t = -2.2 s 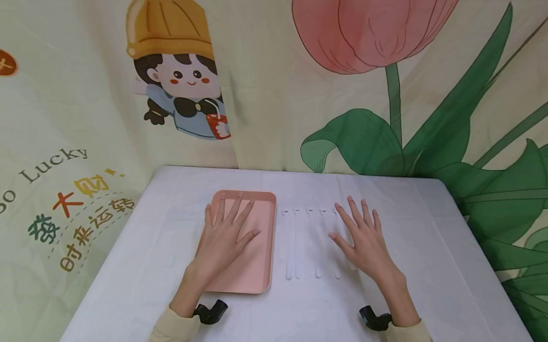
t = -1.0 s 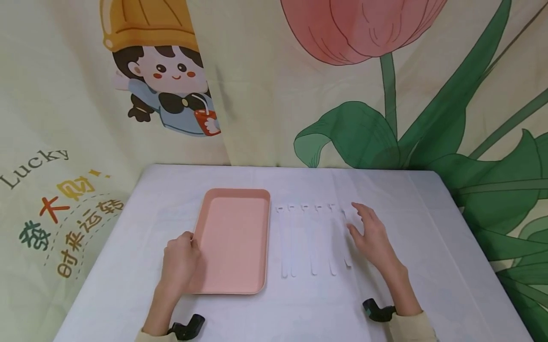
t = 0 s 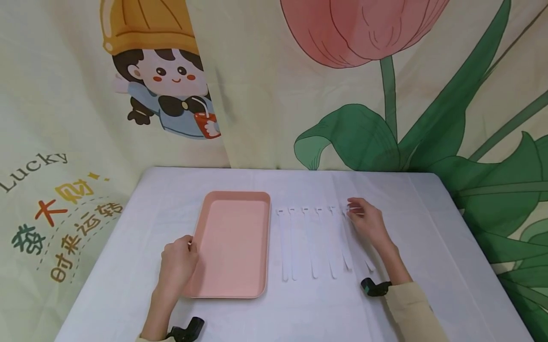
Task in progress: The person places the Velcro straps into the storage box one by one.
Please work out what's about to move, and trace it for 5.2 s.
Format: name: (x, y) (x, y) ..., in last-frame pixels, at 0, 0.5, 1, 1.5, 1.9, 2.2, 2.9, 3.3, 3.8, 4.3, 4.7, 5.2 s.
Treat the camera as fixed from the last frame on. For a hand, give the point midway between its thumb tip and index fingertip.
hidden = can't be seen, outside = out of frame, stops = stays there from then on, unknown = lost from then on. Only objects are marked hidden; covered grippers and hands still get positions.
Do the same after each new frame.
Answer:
white Velcro strap: (357, 240) (357, 240) (358, 240) (358, 244) (357, 243) (357, 248) (324, 254) (309, 253) (282, 249) (263, 246) (239, 243) (218, 243)
right hand: (334, 205) (331, 209) (330, 211) (333, 208) (337, 206) (334, 207) (309, 209) (294, 208) (270, 204) (249, 201) (227, 201) (208, 202)

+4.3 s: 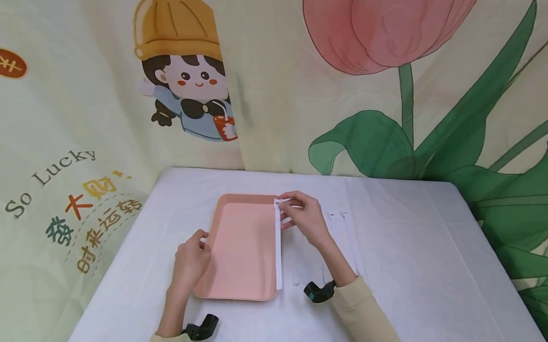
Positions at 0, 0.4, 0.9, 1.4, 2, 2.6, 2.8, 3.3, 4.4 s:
white Velcro strap: (278, 244) (255, 241) (235, 240) (219, 244) stops
right hand: (265, 201) (244, 200) (226, 201) (212, 209) (208, 217) (216, 209) (222, 208) (248, 208) (332, 204)

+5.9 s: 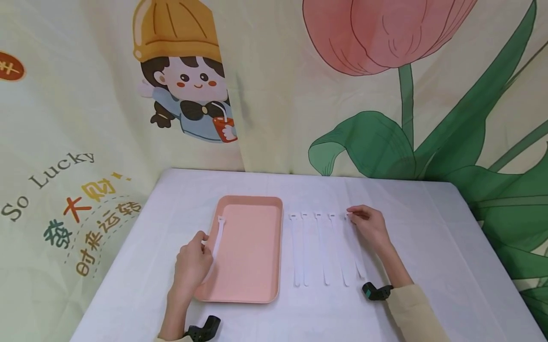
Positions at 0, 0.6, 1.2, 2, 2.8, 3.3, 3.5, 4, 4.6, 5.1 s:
white Velcro strap: (354, 247) (354, 244) (356, 245) (346, 249) (313, 249) (295, 247) (287, 246) (269, 244) (257, 244) (246, 239)
right hand: (334, 212) (338, 208) (340, 205) (330, 204) (304, 203) (286, 201) (279, 200) (262, 201) (250, 201) (238, 199)

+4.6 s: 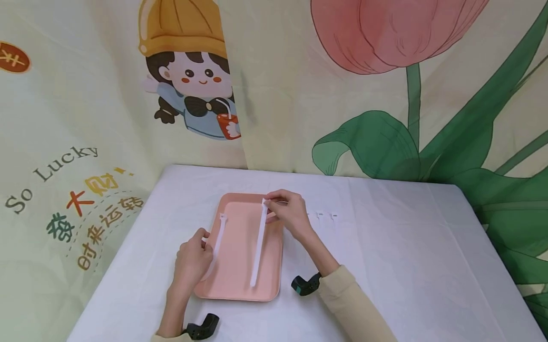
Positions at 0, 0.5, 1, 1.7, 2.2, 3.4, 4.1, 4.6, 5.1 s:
white Velcro strap: (259, 242) (248, 238) (236, 240) (230, 247) stops
right hand: (252, 200) (241, 197) (230, 202) (221, 211) (223, 211) (255, 207) (300, 208) (319, 206) (323, 206)

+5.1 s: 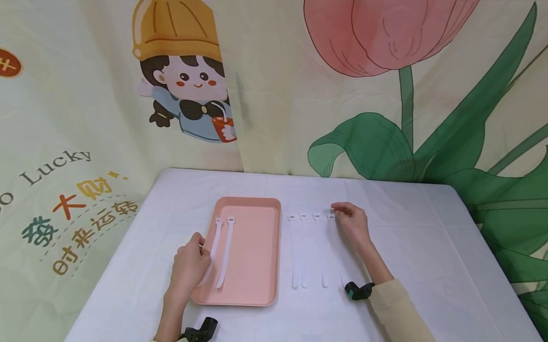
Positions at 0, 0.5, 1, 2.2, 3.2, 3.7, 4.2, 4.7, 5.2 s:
white Velcro strap: (337, 253) (337, 252) (338, 252) (334, 251) (320, 249) (308, 245) (293, 241) (276, 244) (265, 242)
right hand: (319, 208) (318, 211) (317, 215) (318, 213) (302, 209) (288, 205) (273, 203) (261, 201) (253, 201)

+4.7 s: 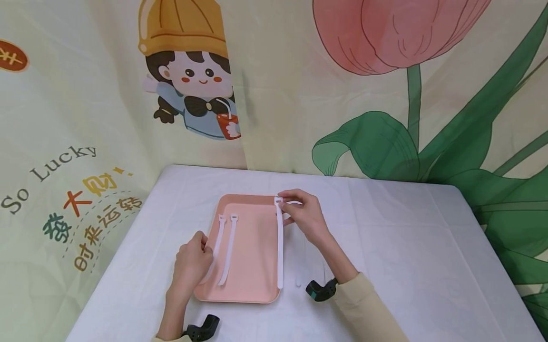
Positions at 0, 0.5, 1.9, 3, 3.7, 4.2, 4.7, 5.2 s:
white Velcro strap: (281, 242) (270, 241) (244, 244) (240, 251) stops
right hand: (265, 199) (257, 199) (236, 207) (233, 213) (243, 206) (271, 203) (298, 201) (307, 201)

